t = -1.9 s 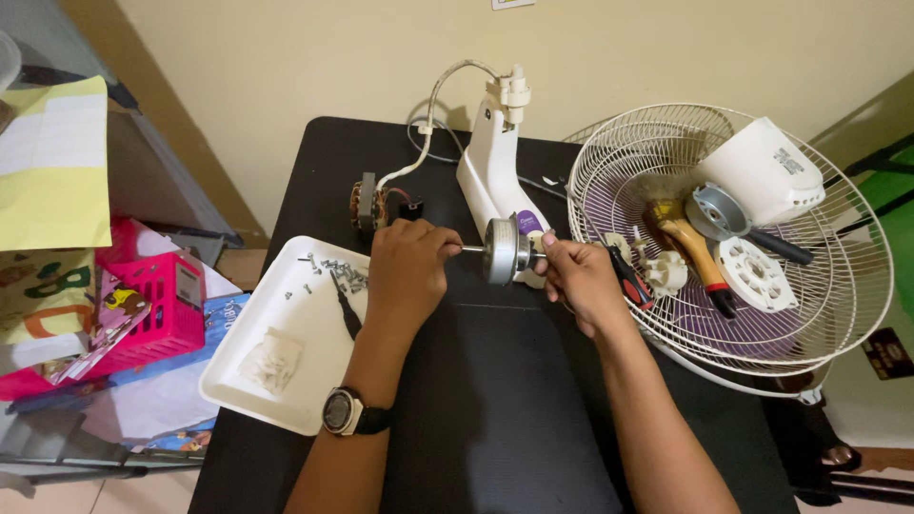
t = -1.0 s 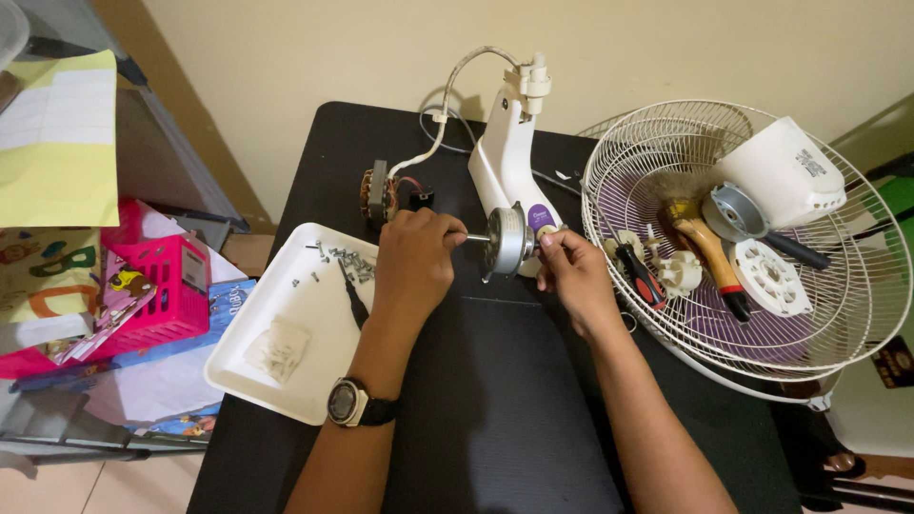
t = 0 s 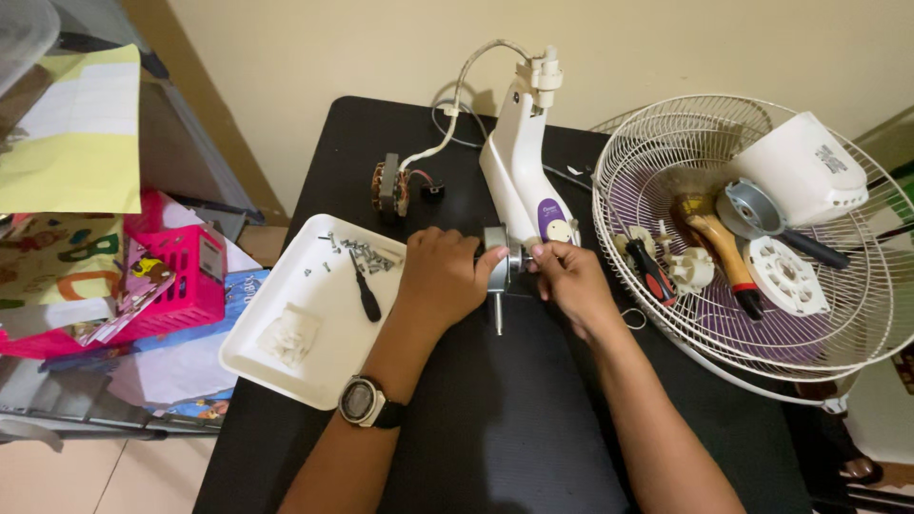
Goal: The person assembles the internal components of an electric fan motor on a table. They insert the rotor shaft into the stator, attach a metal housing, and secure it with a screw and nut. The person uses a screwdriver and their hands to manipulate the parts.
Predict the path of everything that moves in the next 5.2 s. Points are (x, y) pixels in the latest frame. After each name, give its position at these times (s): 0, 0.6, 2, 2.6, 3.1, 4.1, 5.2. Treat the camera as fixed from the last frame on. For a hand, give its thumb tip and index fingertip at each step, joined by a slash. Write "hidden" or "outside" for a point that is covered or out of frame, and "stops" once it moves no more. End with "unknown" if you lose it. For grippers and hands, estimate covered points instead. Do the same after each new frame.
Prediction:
silver motor housing with rotor shaft: (500, 260) (490, 255) (479, 260) (481, 253) (481, 253) (483, 261) (515, 224)
left hand: (505, 252)/(472, 258) (487, 244)/(470, 251) (409, 287)/(404, 278) (311, 234)/(315, 232) (310, 226)/(313, 226) (441, 229)/(438, 224) (468, 219)/(463, 190)
right hand: (534, 248)/(529, 269) (524, 251)/(523, 263) (434, 250)/(435, 238) (361, 251)/(350, 233) (363, 251)/(336, 221) (481, 258)/(481, 221) (491, 253)/(532, 185)

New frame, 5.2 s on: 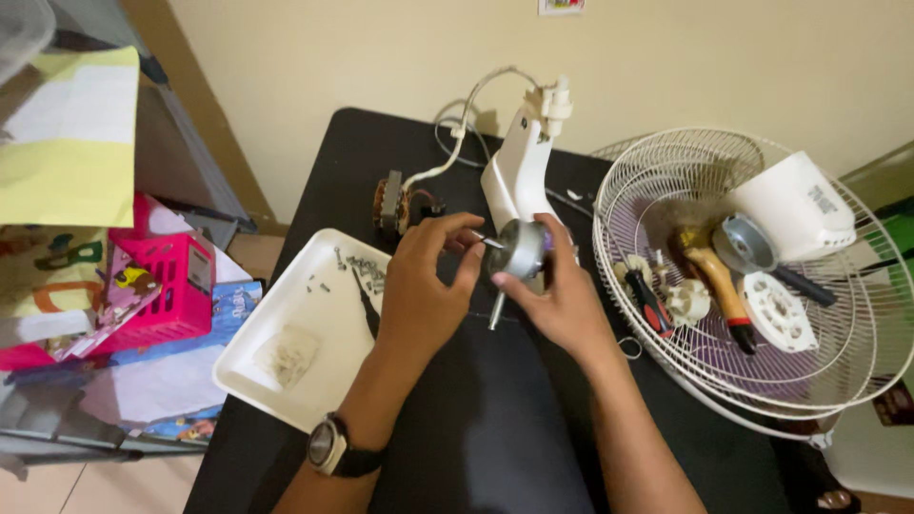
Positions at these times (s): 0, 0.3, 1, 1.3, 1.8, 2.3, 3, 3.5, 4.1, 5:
silver motor housing with rotor shaft: (518, 250) (605, 216) (622, 236) (617, 236) (615, 229) (613, 231) (612, 228) (611, 231) (603, 233) (606, 223)
small dark metal screw: (476, 234) (572, 189) (637, 194) (633, 193) (616, 192) (612, 191) (609, 191) (610, 188) (604, 186) (587, 191)
left hand: (480, 250)/(477, 222) (564, 208)/(556, 184) (621, 214)/(621, 174) (617, 213)/(616, 174) (607, 211)/(596, 167) (604, 208)/(592, 167) (603, 206)/(591, 173) (607, 206)/(588, 179) (595, 202)/(585, 176) (582, 201)/(567, 175)
right hand: (498, 281)/(540, 216) (610, 238)/(643, 180) (679, 253)/(638, 206) (667, 256)/(638, 197) (657, 249)/(650, 185) (642, 254)/(644, 187) (639, 250)/(649, 186) (663, 245)/(626, 198) (641, 246)/(627, 197) (606, 252)/(652, 181)

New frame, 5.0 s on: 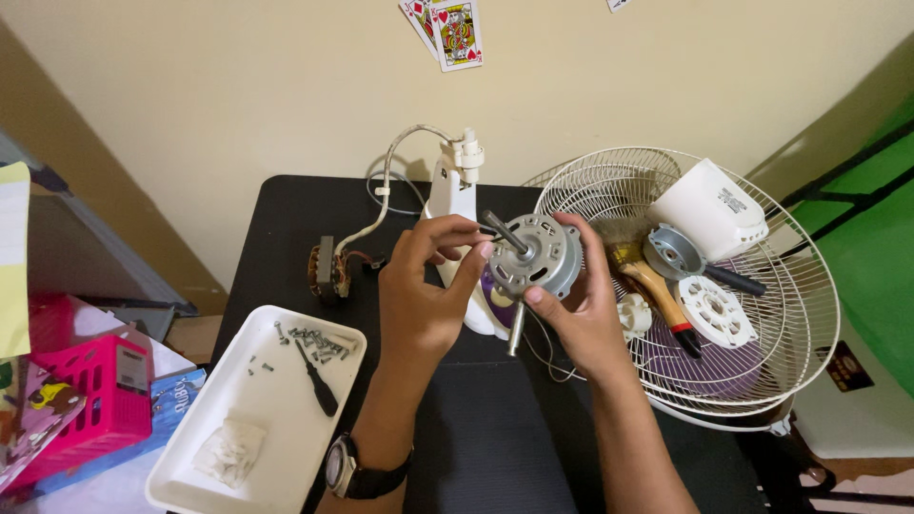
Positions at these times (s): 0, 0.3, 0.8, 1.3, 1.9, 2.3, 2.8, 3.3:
left hand: (490, 251)/(471, 227) (488, 252)/(470, 228) (491, 253)/(475, 227) (490, 255)/(471, 228) (489, 255)/(478, 232) (490, 260)/(489, 249) (489, 265)/(486, 258) (490, 259)/(479, 257)
right hand: (523, 294)/(559, 217) (517, 302)/(566, 213) (520, 302)/(568, 216) (515, 306)/(557, 218) (520, 306)/(561, 219) (511, 321)/(573, 225) (513, 327)/(574, 228) (518, 320)/(551, 223)

